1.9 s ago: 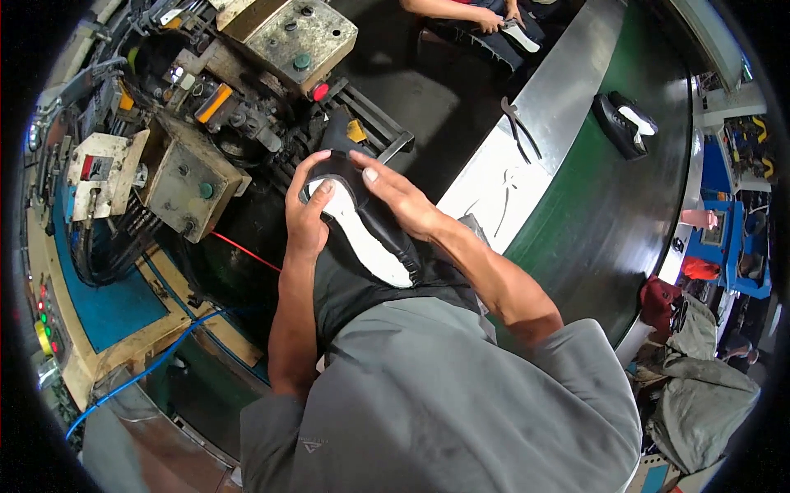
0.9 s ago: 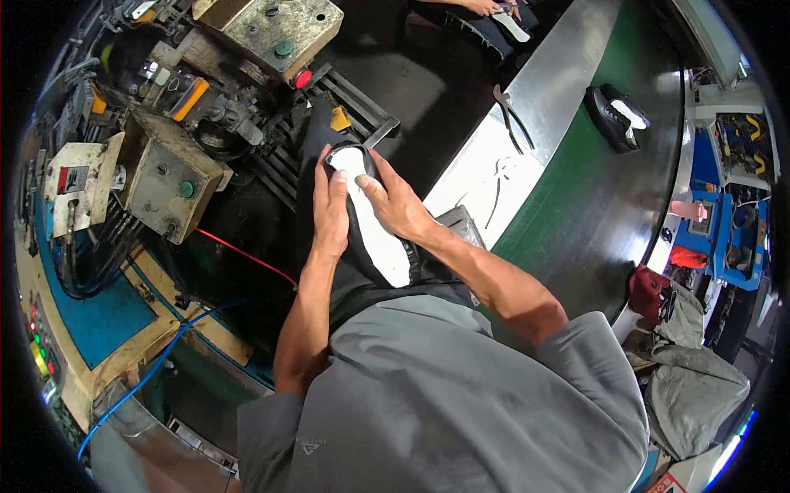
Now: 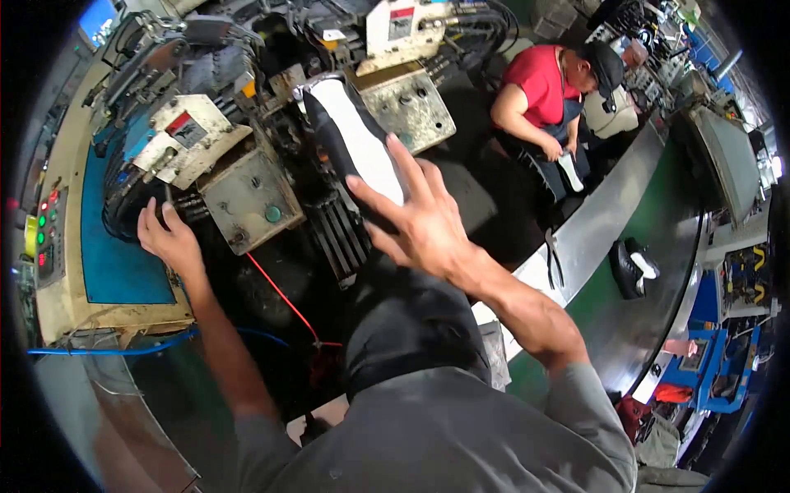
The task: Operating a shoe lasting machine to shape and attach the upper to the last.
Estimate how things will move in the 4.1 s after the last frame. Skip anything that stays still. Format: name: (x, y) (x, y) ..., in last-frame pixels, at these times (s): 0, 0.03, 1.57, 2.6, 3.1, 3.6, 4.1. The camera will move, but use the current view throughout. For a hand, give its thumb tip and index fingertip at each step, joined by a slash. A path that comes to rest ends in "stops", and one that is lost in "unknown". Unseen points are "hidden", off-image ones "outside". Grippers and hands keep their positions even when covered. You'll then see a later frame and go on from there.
black shoe on last with white insole: (355, 150) (340, 138) (271, 39) (296, 54) stops
black shoe on last with white insole: (625, 271) (625, 271) (625, 271) (625, 271) (626, 271) (618, 279) (554, 366)
left hand: (178, 212)/(165, 203) (165, 208)/(153, 201) (162, 218)/(160, 201) (360, 218)/(366, 202) (485, 305)/(502, 289) (481, 308)/(497, 290) (472, 307)/(483, 298)
right hand: (382, 239)/(357, 196) (368, 219)/(340, 176) (271, 80)/(261, 54) (551, 433)/(550, 436) (618, 296)/(634, 290) (603, 295)/(612, 291) (536, 363)/(540, 375)

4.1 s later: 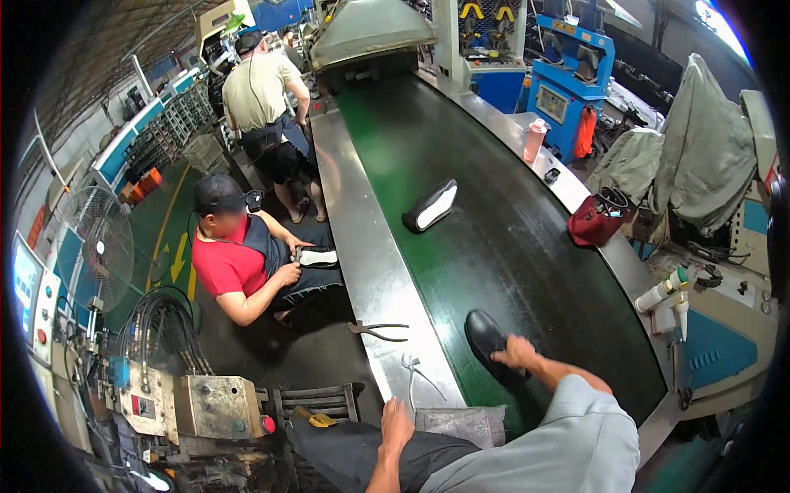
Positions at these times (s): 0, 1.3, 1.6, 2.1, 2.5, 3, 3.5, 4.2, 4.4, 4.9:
black shoe on last with white insole: (496, 346) (350, 457) (379, 450) (378, 449) (384, 457) (378, 464) (379, 469) (375, 473) (385, 468) (392, 459)
left hand: (406, 415)/(402, 401) (348, 492)/(324, 478) (376, 491)/(349, 472) (377, 487)/(349, 467) (355, 481)/(335, 464) (320, 469)/(310, 454) (323, 475)/(310, 464) (322, 479)/(310, 462) (324, 470)/(316, 458) (330, 470)/(323, 457)
right hand: (492, 355)/(510, 345) (349, 472)/(339, 450) (375, 460)/(368, 446) (382, 456)/(373, 444) (397, 465)/(374, 448) (337, 480)/(321, 448) (343, 484)/(321, 452) (342, 485)/(313, 453) (340, 481)/(316, 455) (337, 471)/(318, 449)

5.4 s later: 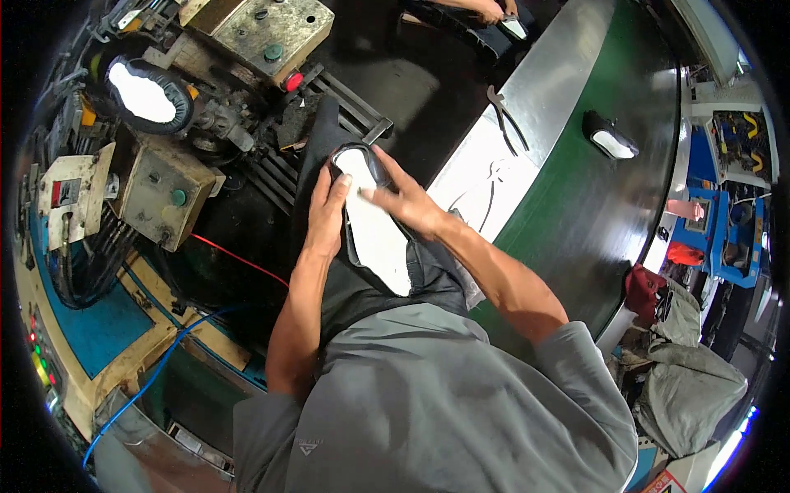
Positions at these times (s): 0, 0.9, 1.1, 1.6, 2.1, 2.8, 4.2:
black shoe on last with white insole: (147, 96) (147, 96) (147, 96) (147, 96) (116, 148) (230, 304) (254, 279)
black shoe on last with white insole: (374, 222) (358, 198) (353, 197) (366, 177) (144, 75) (129, 79) (124, 98)
left hand: (351, 180)/(343, 154) (351, 229)/(347, 193) (315, 156)/(308, 138) (207, 156)/(217, 151) (106, 164)/(135, 133) (214, 317)/(245, 282) (233, 288)/(266, 257)
right hand: (365, 191)/(372, 155) (399, 265)/(360, 231) (398, 265)/(362, 239) (398, 256)/(373, 218) (206, 140)/(161, 110) (172, 128)/(144, 105) (168, 135)/(132, 117)

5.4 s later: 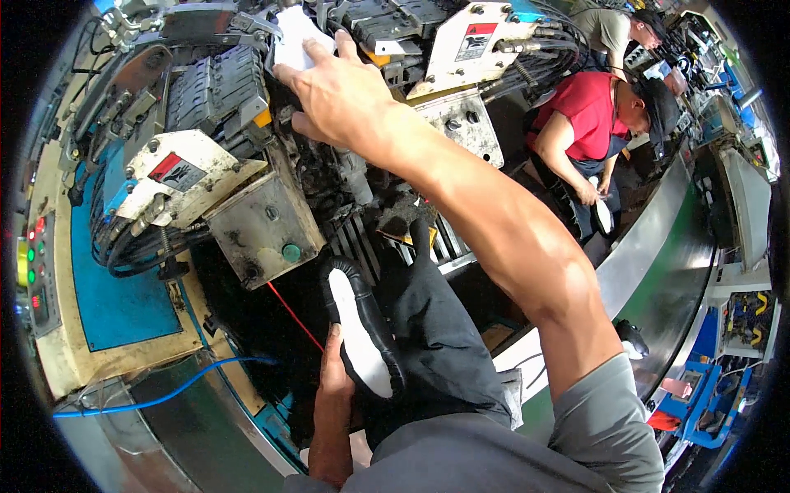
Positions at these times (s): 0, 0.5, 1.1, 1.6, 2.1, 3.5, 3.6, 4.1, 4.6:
black shoe on last with white insole: (362, 330) (354, 322) (341, 375) (176, 384) hidden hidden hidden hidden hidden
black shoe on last with white insole: (302, 43) hidden hidden hidden (352, 79) stops
black shoe on last with white insole: hidden hidden hidden (647, 334) (647, 334) (633, 330) (628, 342) (562, 361) (469, 390)
left hand: (330, 324)/(358, 314) (340, 333)/(350, 306) (338, 403)/(333, 372) (200, 385)/(185, 378) (422, 324)/(423, 311) (323, 354)/(328, 355) (374, 326)/(370, 332) (557, 320)/(553, 289) (447, 344)/(448, 313)
right hand: (295, 107)/(285, 59) (409, 327)/(395, 300) (366, 411)/(367, 368) (403, 392)/(397, 375) (564, 358)/(567, 350) (623, 328)/(638, 319) (613, 344)/(631, 339) (546, 362)/(556, 351) (460, 399)/(477, 349)

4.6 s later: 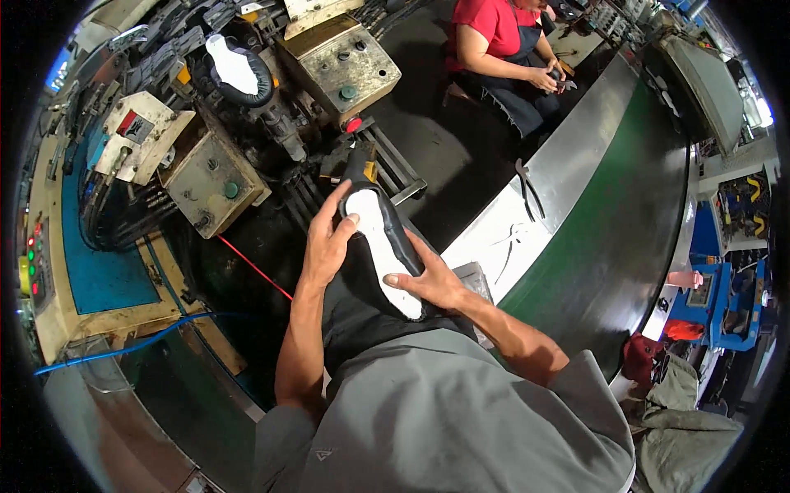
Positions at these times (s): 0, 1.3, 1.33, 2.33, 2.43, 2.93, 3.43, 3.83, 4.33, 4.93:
black shoe on last with white insole: (237, 70) (237, 70) (237, 70) (173, 192) (189, 240) (240, 299) (263, 246) (272, 248) (271, 215) (318, 206)
black shoe on last with white insole: (384, 253) (390, 233) (389, 231) (234, 58) (230, 60) (226, 68) (228, 69) (215, 51) (200, 40) hidden
left hand: (353, 212)/(352, 188) (355, 194)/(356, 189) (354, 194)/(355, 189) (180, 249)/(226, 213) (193, 287)/(235, 250) (237, 314)/(269, 294) (256, 268)/(293, 254) (264, 273)/(294, 264) (267, 246)/(291, 243) (300, 212)/(310, 199)
right hand: (390, 277)/(404, 231) (413, 293)/(387, 267) (413, 292)/(386, 266) (261, 113)/(235, 81) (255, 116)/(231, 84) (249, 120)/(229, 89) (244, 115)/(227, 89) (226, 95)/(210, 66) (199, 60)/(194, 41) (324, 167)/(325, 166)

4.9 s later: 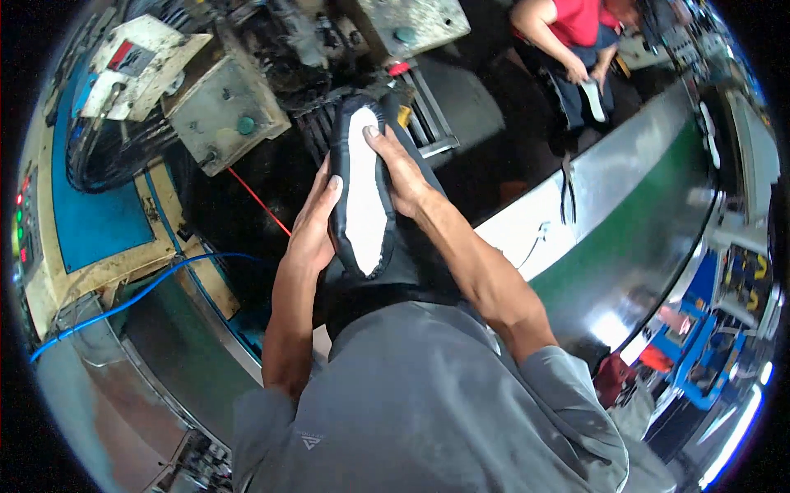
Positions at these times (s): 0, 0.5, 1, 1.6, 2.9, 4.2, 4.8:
black shoe on last with white insole: (363, 187) (427, 236) (381, 271) (428, 242) (414, 246) (207, 347) (202, 363)
silver lasting pliers: (536, 243) (536, 243) (530, 235) (537, 231) (451, 194) (425, 206) (417, 208)
left hand: (332, 176)/(343, 157) (395, 249)/(383, 207) (346, 302)/(333, 249) (437, 220)/(414, 176) (421, 249)/(396, 197) (202, 353)/(184, 349) (225, 44)/(246, 46)
right hand: (369, 126)/(366, 119) (433, 165)/(415, 152) (518, 238)/(532, 246) (525, 240)/(539, 241) (474, 206)/(476, 194) (433, 228)/(440, 218) (425, 233)/(432, 219)

